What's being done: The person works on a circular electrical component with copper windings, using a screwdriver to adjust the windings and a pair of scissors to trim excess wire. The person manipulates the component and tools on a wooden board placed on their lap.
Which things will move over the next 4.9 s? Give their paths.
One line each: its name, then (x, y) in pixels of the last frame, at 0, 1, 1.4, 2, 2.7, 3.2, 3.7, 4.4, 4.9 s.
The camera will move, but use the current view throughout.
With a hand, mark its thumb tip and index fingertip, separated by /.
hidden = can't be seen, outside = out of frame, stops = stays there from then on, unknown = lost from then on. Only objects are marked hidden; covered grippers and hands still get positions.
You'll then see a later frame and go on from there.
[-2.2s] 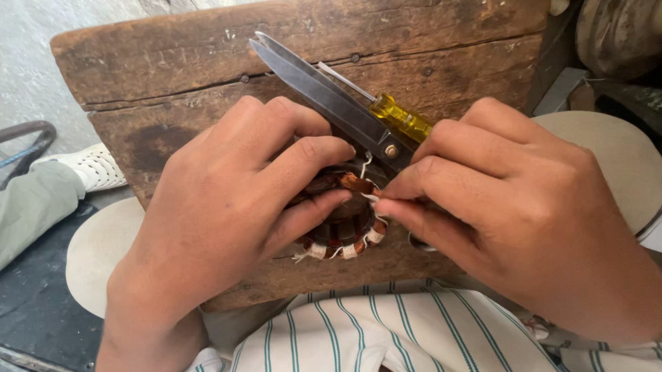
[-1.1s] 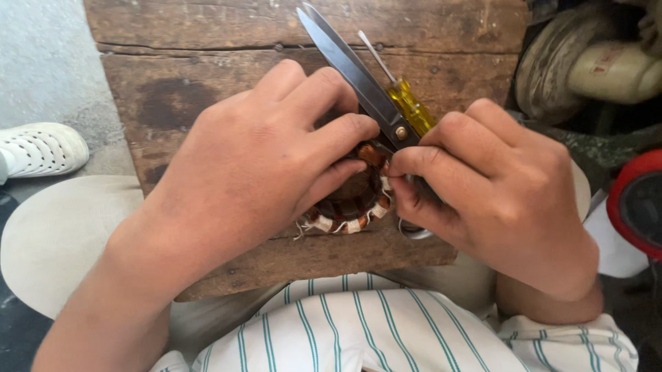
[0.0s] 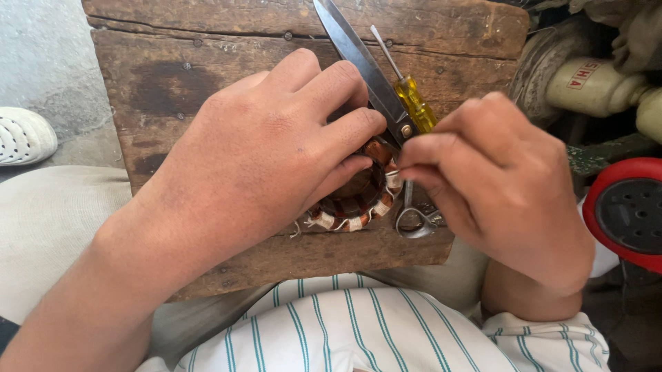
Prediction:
copper-wound stator ring: (350, 186) (350, 192) (348, 195) (355, 204) (362, 209) (368, 214) (361, 203) (359, 205) (369, 216)
white binding string: (395, 173) (383, 179) (382, 178) (395, 182) (429, 159) (419, 163) (417, 164) (510, 147) (469, 104)
left hand: (368, 166)/(370, 123) (374, 166)/(380, 125) (366, 170)/(376, 143) (395, 184)/(398, 168) (382, 191)/(388, 190) (396, 158)/(387, 147) (384, 203)/(395, 148) (363, 168)/(382, 166) (416, 178)/(406, 159)
right hand: (414, 173)/(426, 157) (382, 213)/(405, 149) (402, 194)/(417, 155) (384, 237)/(405, 160) (459, 126)/(468, 108) (395, 197)/(417, 137) (417, 183)/(447, 143) outside/(609, 120) (423, 163)/(435, 138)

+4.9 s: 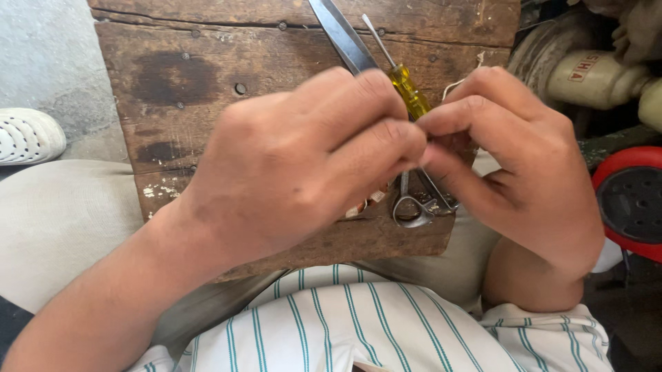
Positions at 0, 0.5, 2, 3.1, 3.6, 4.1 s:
copper-wound stator ring: (357, 196) (339, 176) (338, 189) (345, 188) (350, 211) (343, 193)
white binding string: (451, 87) (392, 181) (413, 146) (528, 128) (440, 74) (411, 156)
left hand: (401, 158)/(390, 138) (372, 139)/(370, 116) (356, 166)/(365, 160) (345, 156)/(362, 157) (394, 165)/(380, 149) (358, 177)/(359, 162)
right hand: (412, 150)/(423, 124) (410, 178)/(435, 194) (422, 137)/(442, 132) outside/(593, 125) (395, 176)/(407, 149) (417, 135)/(431, 121)

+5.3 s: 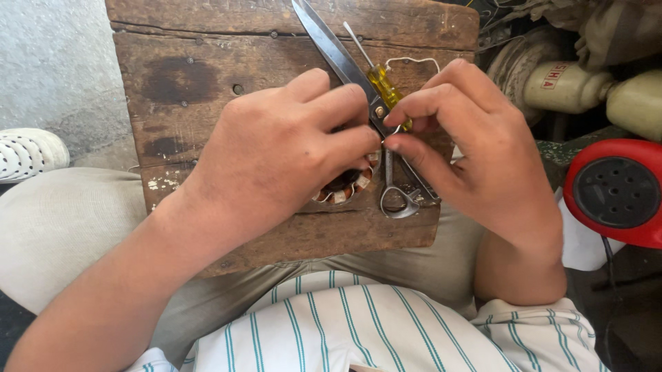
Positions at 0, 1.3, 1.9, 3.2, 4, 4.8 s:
white binding string: (397, 130) (433, 114) (418, 74) (413, 73) (413, 72) (404, 73)
left hand: (362, 156)/(359, 141) (361, 159)/(351, 148) (357, 145)/(341, 130) (361, 137)/(352, 128) (360, 144)/(360, 127) (351, 144)/(347, 127)
right hand: (391, 140)/(401, 119) (451, 78)/(472, 73) (377, 156)/(384, 142) (383, 148)/(390, 127) (386, 144)/(392, 121) (393, 129)/(407, 117)

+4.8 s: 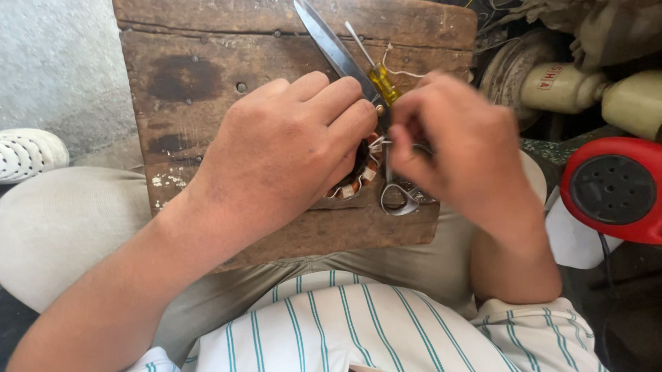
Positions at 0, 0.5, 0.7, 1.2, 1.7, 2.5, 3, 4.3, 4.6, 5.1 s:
copper-wound stator ring: (350, 167) (351, 165) (349, 165) (351, 166) (347, 161) (339, 174) (335, 182) (343, 160) stops
white binding string: (405, 73) (417, 74) (398, 135) (415, 74) (394, 144) (383, 128) (395, 122) (416, 67) (391, 123) (434, 73)
left hand: (353, 142)/(350, 125) (359, 141)/(356, 120) (361, 139)/(358, 120) (366, 145)/(367, 116) (380, 154)/(365, 145) (378, 161)/(390, 134) (351, 85)/(401, 32) (369, 112)/(372, 89) (371, 124)/(380, 92) (353, 131)/(381, 91)
right hand: (394, 128)/(408, 116) (373, 147)/(395, 132) (392, 126)/(406, 117) (383, 141)/(393, 149) (406, 116)/(410, 127) (391, 144)/(405, 126) (369, 178)/(366, 153) (365, 146)/(386, 131) (410, 130)/(410, 114) (379, 144)/(384, 124)

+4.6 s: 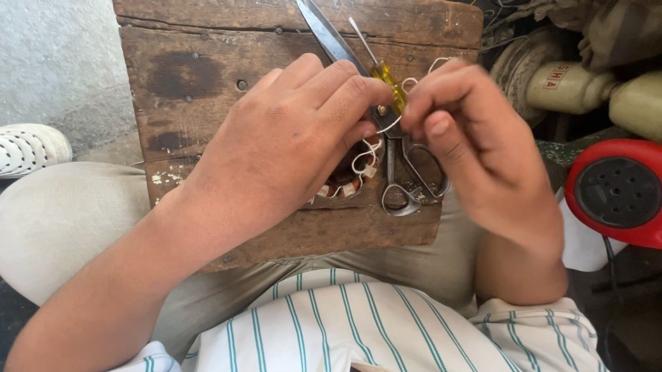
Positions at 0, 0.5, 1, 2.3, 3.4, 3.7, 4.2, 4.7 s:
copper-wound stator ring: (343, 163) (345, 165) (348, 157) (348, 173) (342, 160) (343, 159) (331, 149) (331, 149)
white binding string: (393, 124) (439, 75) (425, 124) (439, 41) (429, 57) (435, 179) (393, 132) (455, 97)
left hand: (373, 125)/(382, 92) (355, 133)/(383, 91) (378, 160)/(393, 127) (369, 143)/(351, 132) (350, 124)/(351, 106) (366, 159)/(369, 120) (381, 139)/(374, 125) (270, 22)/(277, 29)
right hand: (413, 132)/(413, 115) (381, 146)/(386, 125) (454, 105)/(436, 96) (381, 147)/(389, 126) (378, 145)/(388, 133) (516, 131)/(471, 188) (398, 162)/(413, 101) (495, 87)/(512, 35)

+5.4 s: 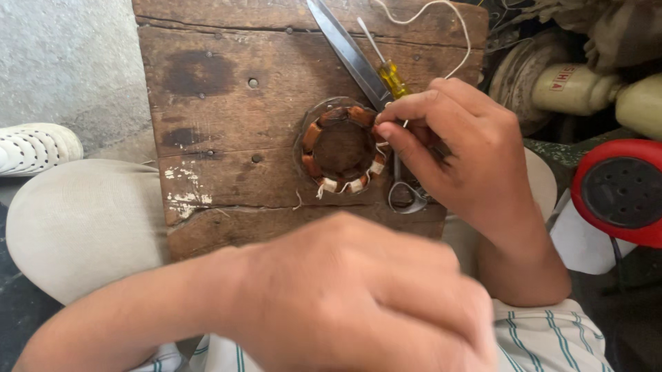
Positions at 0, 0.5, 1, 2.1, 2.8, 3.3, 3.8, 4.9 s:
copper-wound stator ring: (340, 146) (340, 146) (340, 146) (340, 146) (340, 146) (352, 150) (354, 149) (344, 147)
white binding string: (463, 60) (449, 66) (448, 60) (461, 61) stops
yellow-handled screwdriver: (388, 70) (388, 70) (388, 70) (388, 70) (411, 74) (505, 131) (446, 145) (446, 101)
left hand: outside outside/(524, 369) (436, 313)/(479, 293) (382, 371)/(437, 367) (402, 359)/(414, 356) (352, 132)/(354, 109) (348, 121)/(341, 109) (339, 119)/(338, 93)
right hand: (384, 129)/(393, 118) (385, 135)/(392, 122) (375, 141)/(385, 127) (410, 129)/(430, 92) (454, 91)/(468, 86) (592, 83)/(565, 78) (457, 130)/(487, 124) (463, 96)/(483, 68)

